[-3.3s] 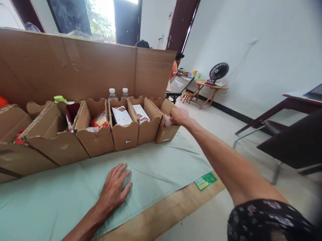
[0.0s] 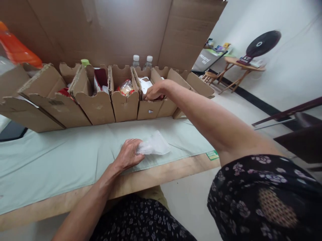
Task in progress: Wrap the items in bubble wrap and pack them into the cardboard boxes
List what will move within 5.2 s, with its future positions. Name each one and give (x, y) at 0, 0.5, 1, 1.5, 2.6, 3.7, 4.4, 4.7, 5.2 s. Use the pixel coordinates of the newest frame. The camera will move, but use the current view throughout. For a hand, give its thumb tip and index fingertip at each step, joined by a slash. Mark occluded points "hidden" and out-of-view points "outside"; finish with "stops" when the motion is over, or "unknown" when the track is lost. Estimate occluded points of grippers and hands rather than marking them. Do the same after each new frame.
bunch of bubble wrap pieces: (153, 145) (154, 144) (154, 144) (151, 145) (124, 142) (107, 139) (75, 150) (92, 146) (103, 141)
left hand: (139, 154)/(143, 149) (140, 154)/(143, 151) (140, 154)/(143, 151) (142, 152)/(144, 148) (124, 151)/(116, 126) (104, 139)/(102, 132) (75, 157)/(83, 137) (91, 147)/(97, 139) (102, 144)/(99, 137)

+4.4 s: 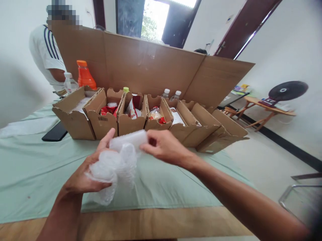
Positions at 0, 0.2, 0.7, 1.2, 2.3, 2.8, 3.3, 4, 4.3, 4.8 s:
bunch of bubble wrap pieces: (114, 171) (120, 166) (126, 162) (116, 182) (101, 162) (102, 162) (72, 189) (88, 164) (87, 165) (2, 149)
bubble wrap sheet: (80, 105) (80, 105) (80, 105) (80, 105) (80, 105) (80, 105) (80, 105) (82, 104) (54, 62) (138, 165)
left hand: (115, 179)/(120, 157) (121, 168)/(125, 160) (125, 165)/(122, 156) (109, 184)/(112, 163) (97, 167)/(100, 157) (98, 166)/(102, 155) unknown
right hand: (145, 145)/(151, 148) (137, 137)/(137, 139) (138, 110)/(137, 110) (129, 131)/(131, 134) (111, 105)/(112, 101) (114, 94)/(114, 94) (85, 151)/(84, 152) (84, 104)/(82, 104) (66, 70)/(75, 74) (143, 160)/(145, 160)

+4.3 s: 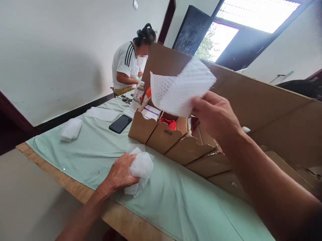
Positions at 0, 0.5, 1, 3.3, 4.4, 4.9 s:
cardboard box with red and pink snack packets: (297, 174) (297, 174) (297, 174) (297, 174) (297, 174) outside
bunch of bubble wrap pieces: (140, 170) (99, 133) (111, 122) hidden hidden hidden
bubble wrap sheet: (181, 88) (203, 205) (196, 222) hidden hidden hidden
left hand: (136, 173)/(138, 161) (104, 144)/(99, 126) (120, 136)/(119, 114) (161, 207)/(170, 193) outside/(208, 224) outside
right hand: (188, 98)/(185, 99) (220, 206)/(209, 201) (212, 223)/(205, 223) outside unknown

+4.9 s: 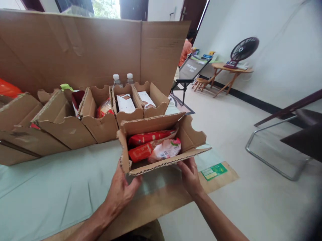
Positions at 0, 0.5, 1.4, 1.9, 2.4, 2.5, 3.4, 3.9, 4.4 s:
cardboard box with red and pink snack packets: (158, 145) (130, 136) (142, 128) stops
bubble wrap sheet: hidden hidden hidden outside outside outside (85, 194) (106, 199) (123, 188)
left hand: (139, 170)/(137, 155) (111, 164)/(109, 160) (119, 168)/(114, 151) (119, 173)/(115, 149) outside outside (34, 204)/(46, 198) (79, 191)/(68, 172) (100, 198)/(102, 167)
right hand: (178, 158)/(177, 146) (154, 154)/(155, 146) (160, 148)/(165, 139) unknown

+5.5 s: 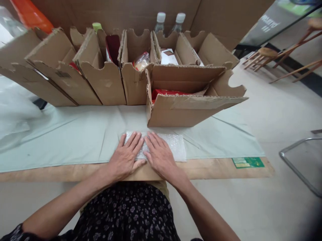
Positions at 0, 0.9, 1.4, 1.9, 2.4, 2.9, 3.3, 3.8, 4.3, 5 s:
bubble wrap sheet: (155, 146) (155, 147) (146, 151) (126, 141) (127, 137) (128, 136) (127, 141) (129, 149) (131, 146) (163, 156)
left hand: (146, 158)/(146, 139) (128, 150)/(130, 141) (119, 140)/(121, 131) (106, 150)/(118, 141) (106, 161)/(113, 153) (113, 147)/(117, 141) (114, 152)/(118, 147) (115, 156)/(120, 150) (113, 157)/(113, 145) (152, 147)/(149, 118)
right hand: (145, 150)/(142, 137) (190, 156)/(188, 146) (166, 161)/(165, 153) (144, 170)/(136, 160) (131, 155)/(129, 159) (131, 159)/(126, 156) (133, 153)/(129, 148) (133, 156)/(127, 150) (133, 152)/(129, 148) (171, 161)/(165, 160)

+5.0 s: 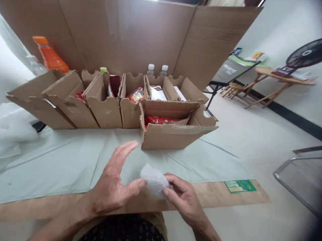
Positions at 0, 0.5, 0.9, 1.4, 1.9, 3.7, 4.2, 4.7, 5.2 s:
cardboard box with red and pink snack packets: (175, 126) (175, 129) (175, 131) (174, 129) (168, 127) (203, 171) (223, 128) (208, 109) (204, 110)
bubble wrap sheet: (155, 181) (215, 119) (164, 129) (154, 133) hidden (202, 187) hidden hidden hidden
left hand: (143, 171)/(141, 144) (151, 147)/(159, 145) (151, 146)/(160, 144) (152, 143)/(160, 141) (158, 148)/(144, 122) (165, 197)/(171, 166) (198, 166)/(201, 144) (179, 177)/(188, 167) (180, 177)/(186, 171)
right hand: (161, 186)/(156, 185) (225, 125)/(222, 123) (168, 126)/(173, 131) (159, 130)/(151, 132) (194, 144)/(199, 129) (190, 210)/(189, 204) (215, 153)/(215, 147) (202, 126)/(201, 120) (199, 128)/(199, 123)

